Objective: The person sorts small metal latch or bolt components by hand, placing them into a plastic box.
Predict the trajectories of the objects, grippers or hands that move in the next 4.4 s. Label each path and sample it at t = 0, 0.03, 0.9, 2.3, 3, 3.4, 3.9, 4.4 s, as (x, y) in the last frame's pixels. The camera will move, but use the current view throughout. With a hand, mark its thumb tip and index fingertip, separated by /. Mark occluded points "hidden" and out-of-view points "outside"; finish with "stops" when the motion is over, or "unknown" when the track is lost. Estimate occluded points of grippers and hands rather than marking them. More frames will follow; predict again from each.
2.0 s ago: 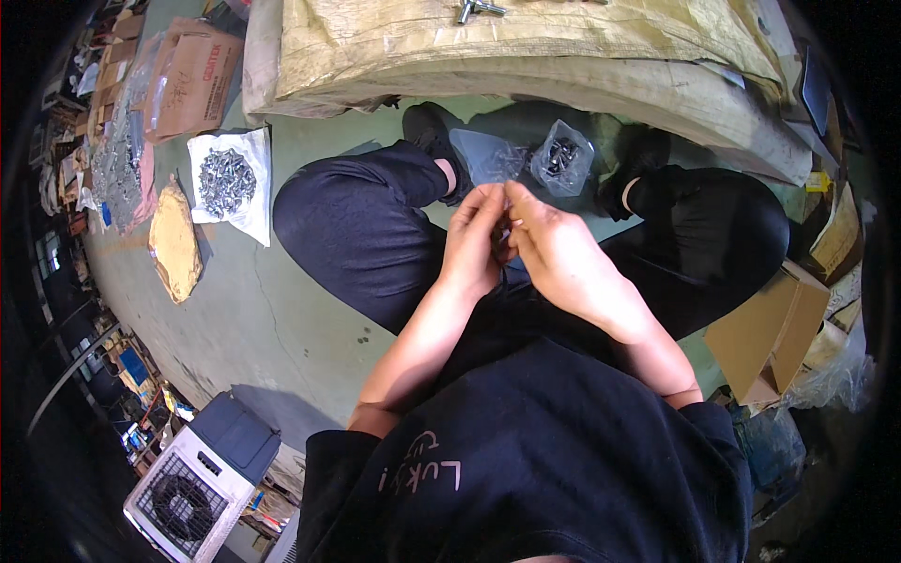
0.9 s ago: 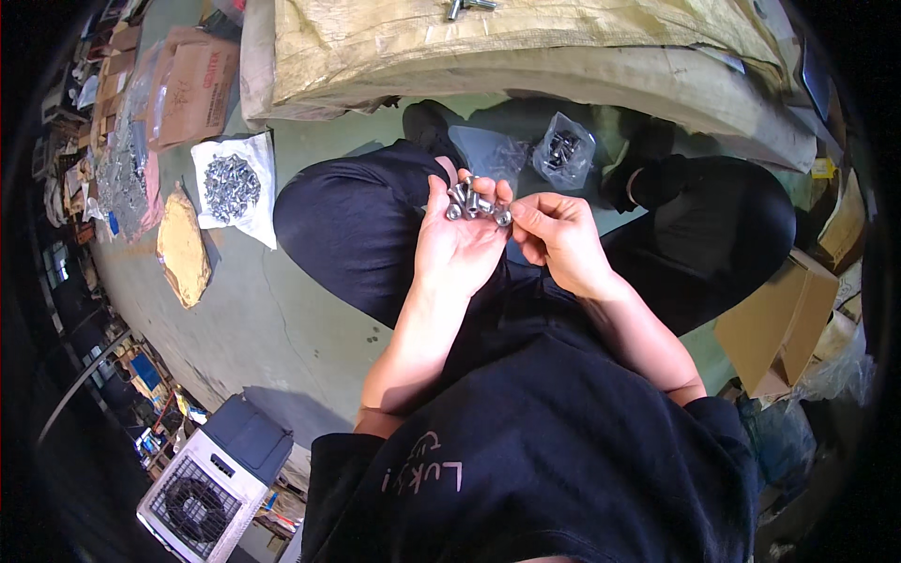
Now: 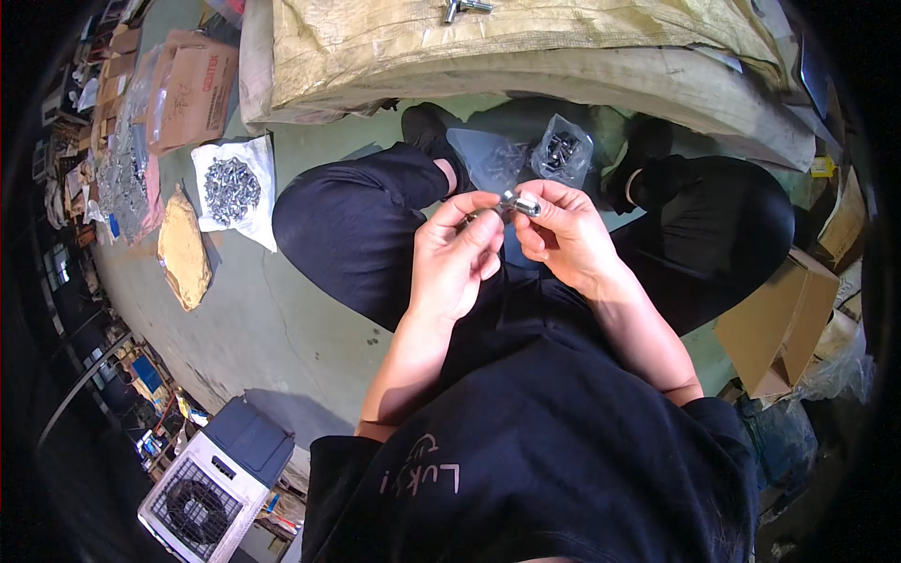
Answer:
handful of silver bolts: (472, 220) (475, 222) (445, 247) (280, 280) (304, 251) (312, 241) (383, 244) (453, 236)
silver bolt: (521, 204) (522, 206) (496, 222) (261, 239) hidden hidden hidden hidden
left hand: (485, 215)/(493, 199) (492, 221)/(496, 196) (486, 237)/(470, 203) (258, 252)/(256, 233) (322, 203)/(319, 202) (301, 231)/(303, 225) (366, 225)/(362, 205) (440, 204)/(442, 170)
right hand: (532, 193)/(516, 199) (531, 194)/(514, 200) (517, 225)/(506, 215) (540, 203)/(524, 185) (495, 185)/(486, 178) (485, 185)/(476, 178) (431, 266)/(452, 225) (491, 219)/(493, 200)

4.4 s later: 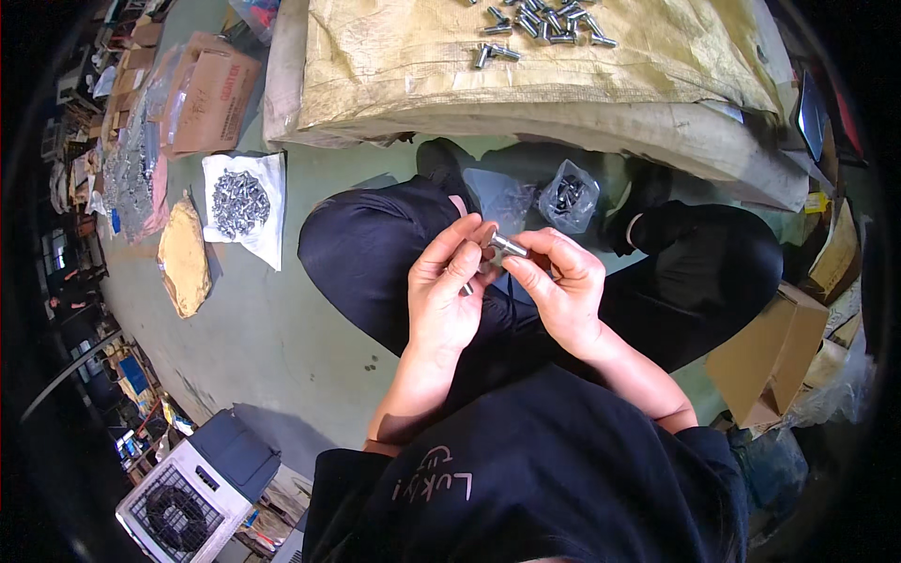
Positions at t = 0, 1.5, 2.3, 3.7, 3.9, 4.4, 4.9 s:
handful of silver bolts: (473, 276) (446, 274) hidden hidden (444, 276) (455, 280) (302, 284)
silver bolt: (508, 245) (496, 256) (517, 245) hidden (526, 257) (541, 265) hidden
silver bolt: hidden hidden hidden hidden (493, 256) (498, 264) (286, 250)
left hand: (463, 245)/(466, 213) (478, 270)/(472, 237) (498, 259)/(493, 228) (500, 258)/(508, 242) (471, 265)/(477, 242) (488, 282)/(477, 249) (282, 262)/(282, 255)
right hand: (508, 262)/(511, 244) (506, 269)/(503, 243) (524, 248)/(520, 231) (524, 253)/(520, 238) (499, 268)/(500, 235) (523, 270)/(513, 248) (534, 236)/(523, 231)

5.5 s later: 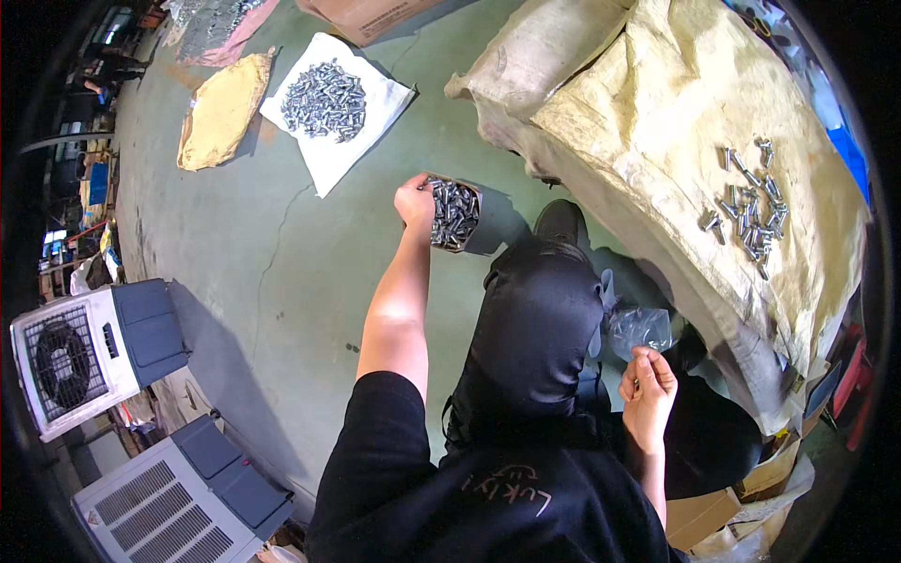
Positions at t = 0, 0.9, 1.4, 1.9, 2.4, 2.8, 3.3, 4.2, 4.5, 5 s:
silver bolt: hidden (622, 377) (649, 397) (647, 398) (642, 395) (539, 291) hidden hidden hidden hidden
silver bolt: hidden hidden hidden (615, 395) (606, 391) (504, 337) (532, 351) (588, 379) (634, 393) (646, 398)
left hand: (427, 184)/(421, 176) (626, 362)/(639, 347) (642, 391)/(656, 370) (635, 401)/(646, 368) (629, 396)/(635, 369) (514, 293)/(527, 277) (438, 188)/(432, 185) (570, 362)/(592, 345) (635, 394)/(653, 373) (635, 396)/(644, 371)
right hand: (644, 355)/(636, 352) (616, 383)/(615, 373) (649, 409)/(655, 389) (650, 411)/(657, 391) unknown

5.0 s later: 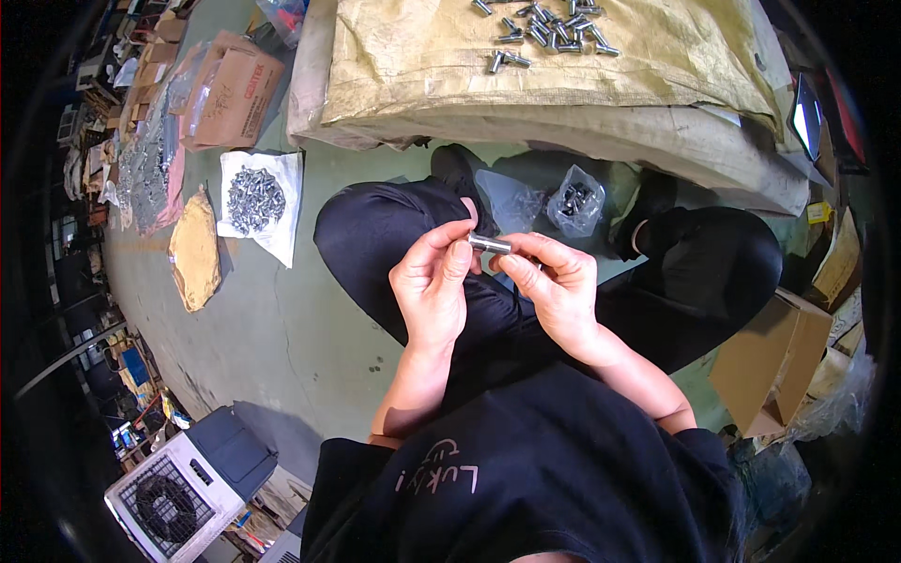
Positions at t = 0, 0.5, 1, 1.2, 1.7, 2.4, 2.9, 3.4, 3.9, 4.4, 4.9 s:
silver bolt: hidden (532, 261) (535, 256) (534, 255) (531, 250) (516, 283) (527, 265) (533, 259) (536, 255) (579, 230) hidden
silver bolt: (490, 243) (484, 244) (489, 244) (488, 244) (493, 244) (475, 266) (480, 249) (485, 250) (491, 250) (588, 211) hidden
left hand: (461, 248)/(466, 222) (464, 254)/(457, 221) (470, 256)/(464, 222) (469, 257)/(465, 227) (473, 259)/(465, 223) (454, 255)/(468, 239) (455, 260)/(457, 239) (472, 259)/(465, 231) (479, 267)/(464, 234) (515, 241)/(514, 219) (525, 228)/(525, 214)
right hand: (506, 262)/(498, 246) (504, 259)/(493, 237) (506, 258)/(500, 235) (504, 260)/(498, 234) (508, 258)/(500, 232) (478, 286)/(490, 263) (494, 268)/(495, 245) (502, 264)/(499, 243) (507, 260)/(502, 239) (577, 207)/(573, 200) (581, 205)/(579, 194)

